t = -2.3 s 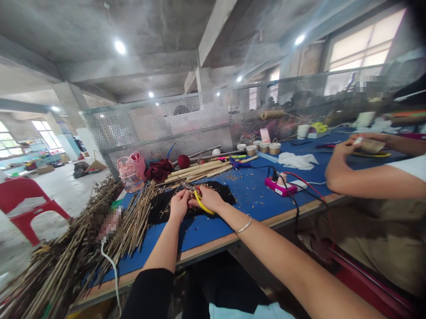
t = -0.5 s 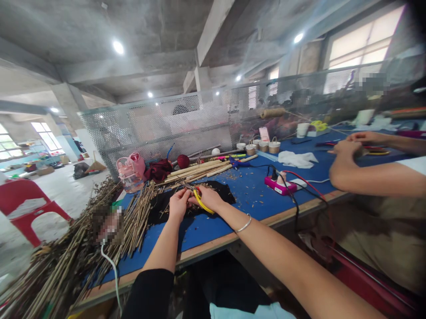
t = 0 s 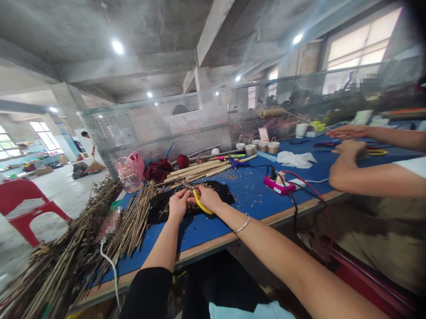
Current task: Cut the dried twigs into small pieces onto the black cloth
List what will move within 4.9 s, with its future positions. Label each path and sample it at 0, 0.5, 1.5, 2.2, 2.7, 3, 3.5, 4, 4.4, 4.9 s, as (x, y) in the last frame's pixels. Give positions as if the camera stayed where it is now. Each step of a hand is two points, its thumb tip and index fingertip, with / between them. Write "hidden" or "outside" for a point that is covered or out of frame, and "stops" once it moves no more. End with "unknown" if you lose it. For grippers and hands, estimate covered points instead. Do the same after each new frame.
yellow and red scissors: (195, 192) (195, 192) (194, 193) (194, 193) (198, 185) (212, 177) (215, 179) (212, 174) (207, 179) (202, 174)
thin dried twigs: (186, 194) (187, 194) (187, 194) (187, 194) (174, 185) (168, 187) (173, 195) (173, 194) (174, 187) (183, 180)
left hand: (191, 191)/(191, 189) (190, 191)/(190, 189) (188, 189)/(191, 189) (190, 190)/(192, 190) (173, 185)/(177, 186) (165, 184)/(168, 189) (168, 203)/(166, 204) (168, 194)/(165, 201) (173, 188)/(176, 194) (184, 179)/(187, 179)
right hand: (189, 201)/(198, 193) (189, 199)/(197, 196) (188, 201)/(197, 193) (188, 201)/(198, 193) (192, 191)/(200, 191) (211, 183)/(218, 180) (223, 186)/(220, 182) (208, 180)/(214, 179) (203, 185)/(209, 185) (199, 179)/(201, 182)

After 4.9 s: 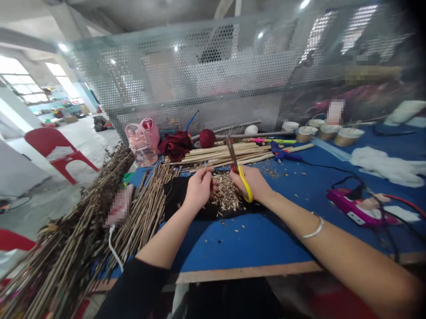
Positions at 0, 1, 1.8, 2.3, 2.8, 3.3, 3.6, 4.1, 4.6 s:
yellow and red scissors: (238, 169) (226, 181) (225, 183) (222, 185) (223, 184) (222, 186) (220, 187) (219, 179) (222, 188)
thin dried twigs: (209, 175) (212, 183) (214, 186) (212, 187) (211, 186) (210, 189) (209, 188) (210, 182) (211, 189)
left hand: (212, 174)/(215, 173) (217, 181)/(218, 179) (220, 185)/(222, 182) (218, 185)/(220, 184) (217, 185)/(217, 181) (215, 185)/(220, 189) (212, 185)/(216, 188) (212, 178)/(217, 183) (212, 187)/(217, 187)
right hand: (232, 177)/(234, 180) (220, 196)/(227, 178) (216, 198)/(227, 182) (215, 198)/(228, 184) (215, 196)/(227, 182) (213, 200)/(225, 182) (213, 199)/(225, 184) (212, 194)/(222, 177) (213, 202)/(226, 186)

